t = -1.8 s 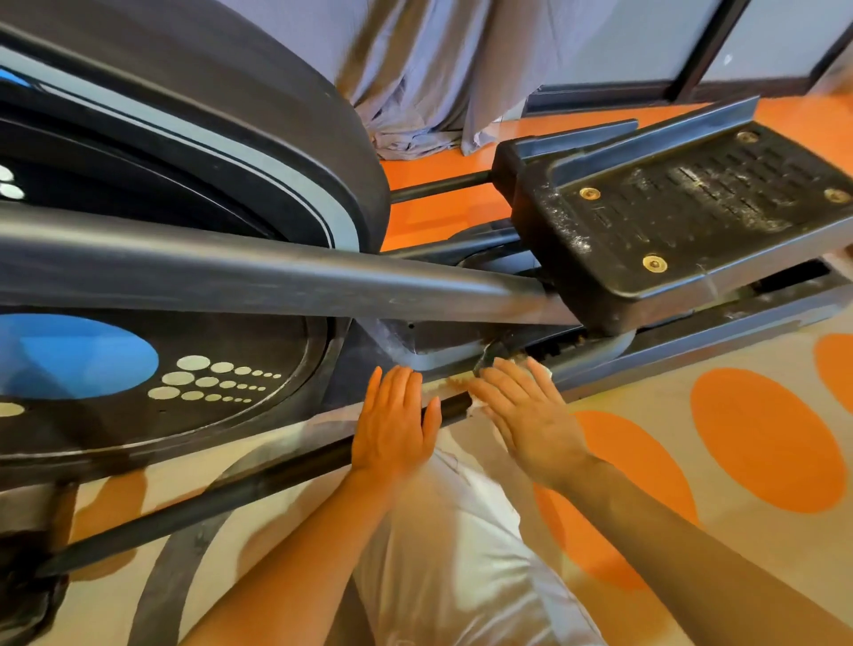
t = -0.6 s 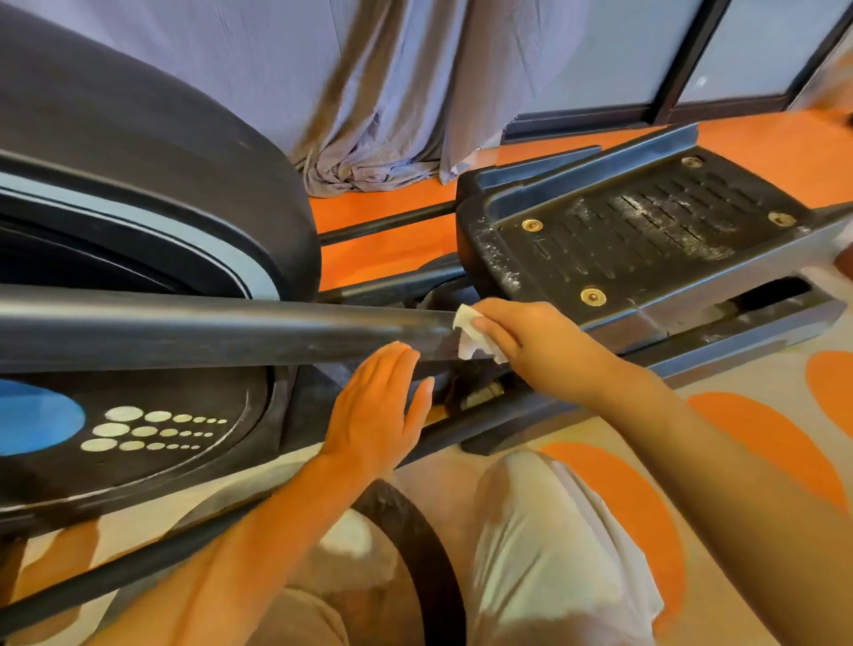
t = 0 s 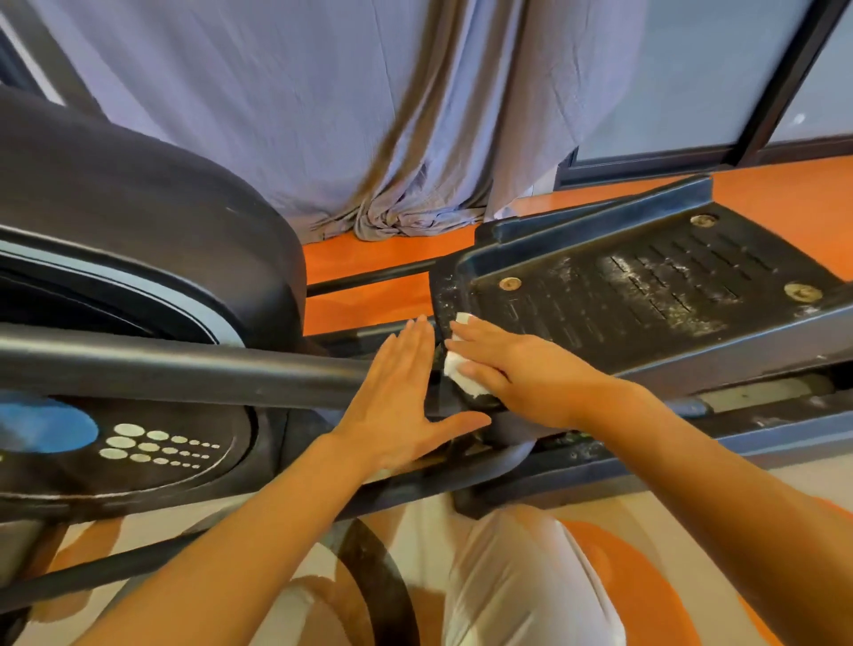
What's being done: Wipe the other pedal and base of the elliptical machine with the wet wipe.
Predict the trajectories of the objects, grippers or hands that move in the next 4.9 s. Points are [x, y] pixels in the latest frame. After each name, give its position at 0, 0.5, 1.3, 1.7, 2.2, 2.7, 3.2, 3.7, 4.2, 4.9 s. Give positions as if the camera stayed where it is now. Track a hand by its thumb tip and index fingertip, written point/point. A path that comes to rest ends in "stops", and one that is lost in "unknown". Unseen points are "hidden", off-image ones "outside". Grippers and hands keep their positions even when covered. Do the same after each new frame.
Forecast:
white wet wipe: [467, 357] [447, 346] [446, 325] [438, 294] [438, 286] [439, 280] [440, 276] [489, 262] [530, 245] [564, 225]
left hand: [485, 414]/[433, 316] [487, 412]/[448, 312] [487, 411]/[451, 325] [485, 411]/[437, 324] [485, 410]/[438, 329] [488, 407]/[452, 327] [494, 416]/[459, 313] [515, 351]/[464, 285] [508, 312]/[456, 275] [511, 297]/[457, 265]
right hand: [461, 362]/[441, 331] [451, 354]/[426, 314] [446, 337]/[435, 291] [441, 300]/[433, 266] [433, 294]/[429, 261] [436, 286]/[428, 257] [445, 271]/[433, 249] [493, 257]/[487, 222] [541, 247]/[532, 199] [563, 217]/[590, 190]

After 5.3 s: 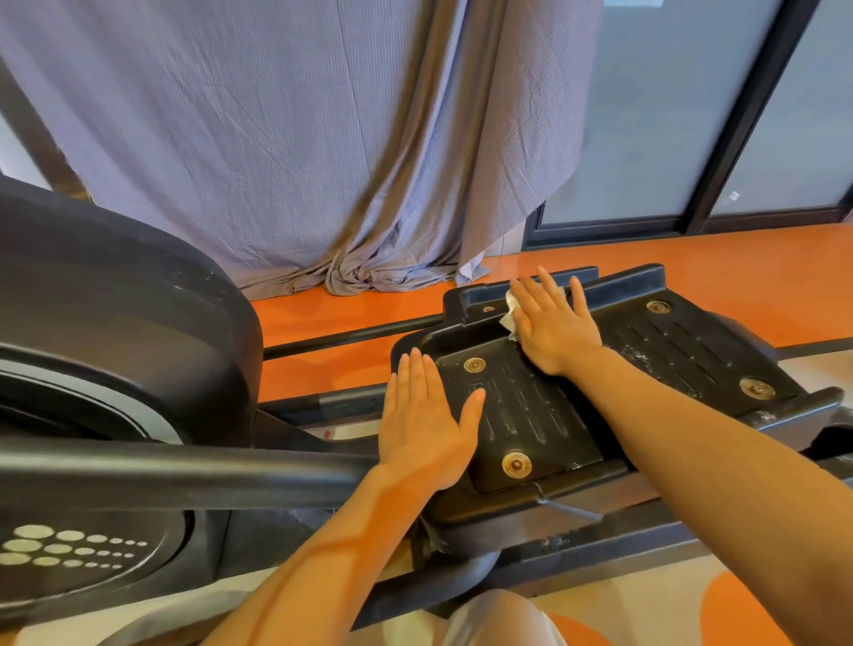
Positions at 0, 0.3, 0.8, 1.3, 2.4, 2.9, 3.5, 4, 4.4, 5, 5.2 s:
white wet wipe: [516, 312] [544, 300] [579, 295] [621, 288] [561, 308] [488, 327] [458, 340] [452, 367] [454, 363] [456, 369] [458, 381]
left hand: [475, 386]/[422, 348] [476, 386]/[422, 347] [477, 387]/[424, 346] [479, 385]/[423, 344] [474, 381]/[422, 343] [471, 379]/[421, 343] [468, 380]/[420, 343] [459, 386]/[413, 349] [452, 395]/[415, 349] [448, 394]/[415, 348] [444, 393]/[415, 349]
right hand: [516, 307]/[516, 274] [540, 298]/[553, 264] [576, 290]/[592, 257] [624, 282]/[630, 248] [562, 305]/[545, 271] [485, 324]/[469, 292] [459, 368]/[435, 336] [455, 375]/[445, 347] [453, 385]/[439, 357] [455, 394]/[437, 367] [456, 414]/[435, 383]

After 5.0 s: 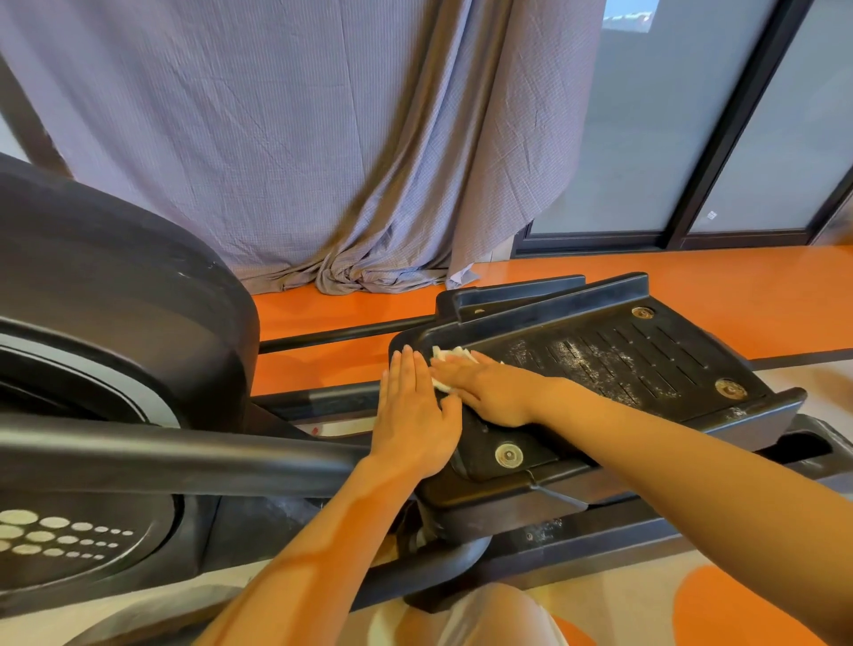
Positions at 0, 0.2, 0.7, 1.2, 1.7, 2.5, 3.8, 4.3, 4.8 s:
white wet wipe: [450, 365] [453, 376] [456, 385] [455, 393] [477, 439] [491, 424] [483, 388] [494, 394] [497, 372]
left hand: [444, 387]/[413, 343] [441, 386]/[413, 344] [437, 388]/[413, 346] [440, 406]/[414, 359] [439, 408]/[417, 360] [439, 408]/[417, 361] [442, 405]/[416, 357] [444, 399]/[410, 355] [448, 396]/[409, 352]
right hand: [450, 389]/[432, 363] [450, 407]/[430, 378] [461, 404]/[433, 376] [458, 408]/[439, 378] [468, 451]/[446, 434] [491, 436]/[459, 412] [479, 405]/[485, 361] [492, 417]/[502, 365] [492, 392]/[511, 347]

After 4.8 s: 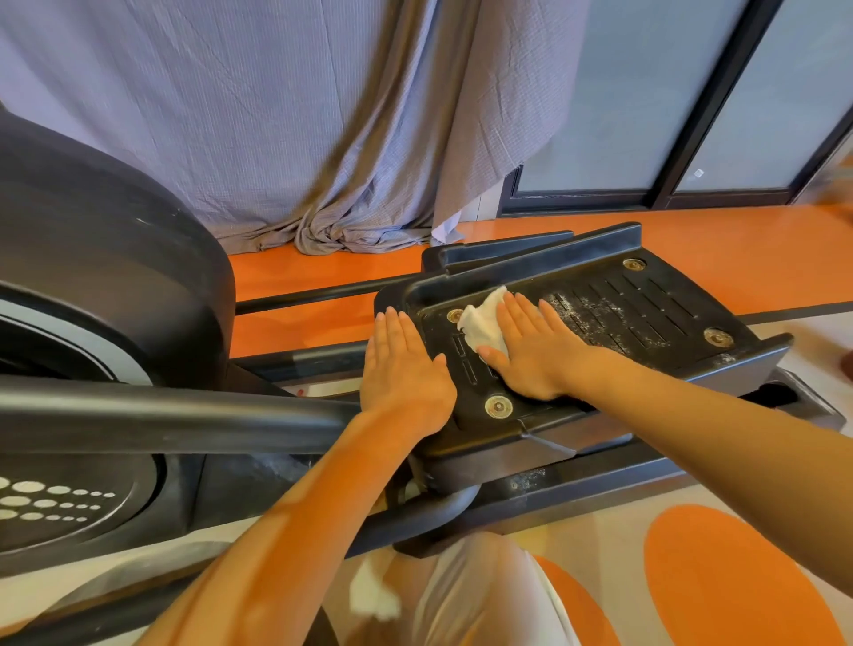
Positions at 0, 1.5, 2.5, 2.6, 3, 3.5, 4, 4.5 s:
white wet wipe: [486, 325] [524, 309] [544, 321] [543, 306] [564, 312] [566, 284] [585, 290] [611, 291]
right hand: [482, 345]/[501, 300] [520, 328]/[539, 286] [548, 337]/[559, 294] [544, 322]/[560, 284] [559, 325]/[583, 289] [559, 298]/[592, 267] [577, 304]/[607, 271] [618, 306]/[640, 274]

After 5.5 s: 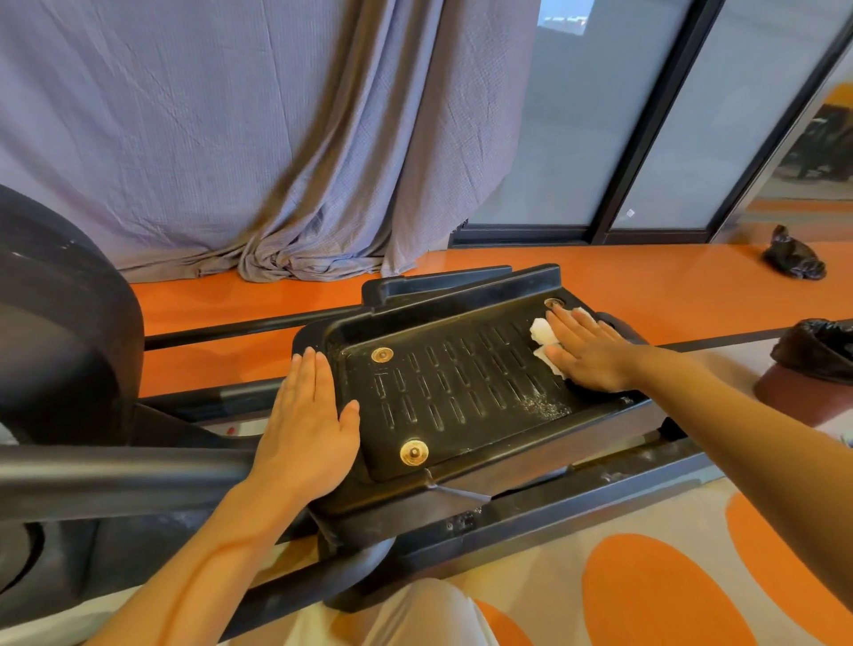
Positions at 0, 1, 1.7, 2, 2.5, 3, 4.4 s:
white wet wipe: [554, 340] [547, 352] [539, 355] [537, 354] [540, 354] [542, 348] [542, 356]
left hand: [351, 392]/[312, 344] [350, 394]/[313, 345] [366, 391]/[343, 334] [402, 376]/[390, 332] [417, 403]/[408, 366] [418, 404]/[412, 389] [415, 420]/[412, 391]
right hand: [548, 346]/[551, 311] [539, 376]/[534, 330] [548, 357]/[525, 337] [548, 348]/[525, 334] [554, 346]/[529, 341] [557, 352]/[539, 350] [555, 373]/[529, 361]

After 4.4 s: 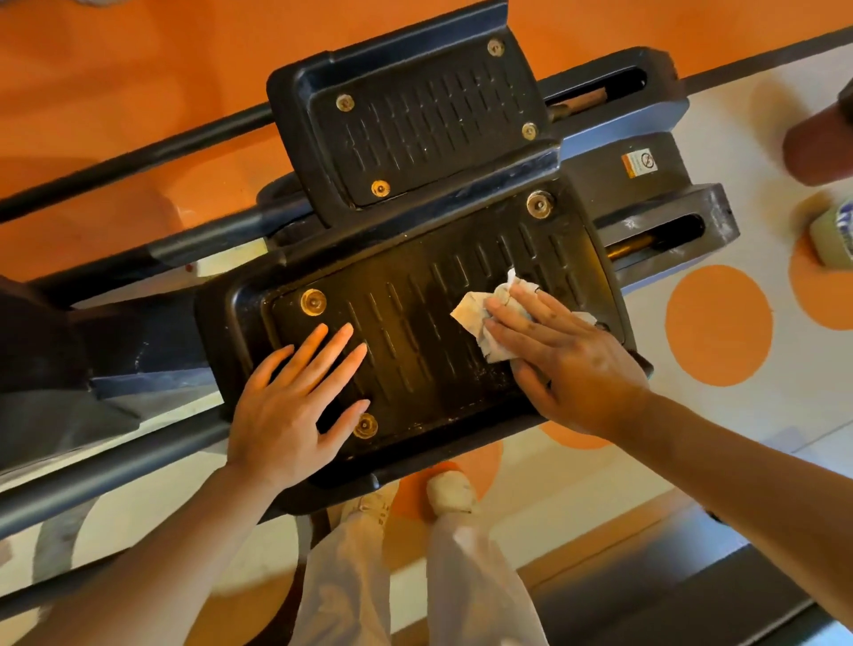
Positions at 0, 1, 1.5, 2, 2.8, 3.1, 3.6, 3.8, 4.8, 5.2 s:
white wet wipe: [504, 320] [491, 378] [475, 389] [433, 436] [425, 437] [436, 431] [415, 440] [476, 418] [474, 421] [579, 367]
right hand: [513, 356]/[489, 317] [534, 428]/[475, 394] [509, 452]/[451, 408] [464, 506]/[408, 441] [406, 513]/[387, 454] [434, 494]/[410, 440] [389, 498]/[389, 458] [456, 466]/[448, 427] [443, 471]/[436, 434] [581, 415]/[546, 368]

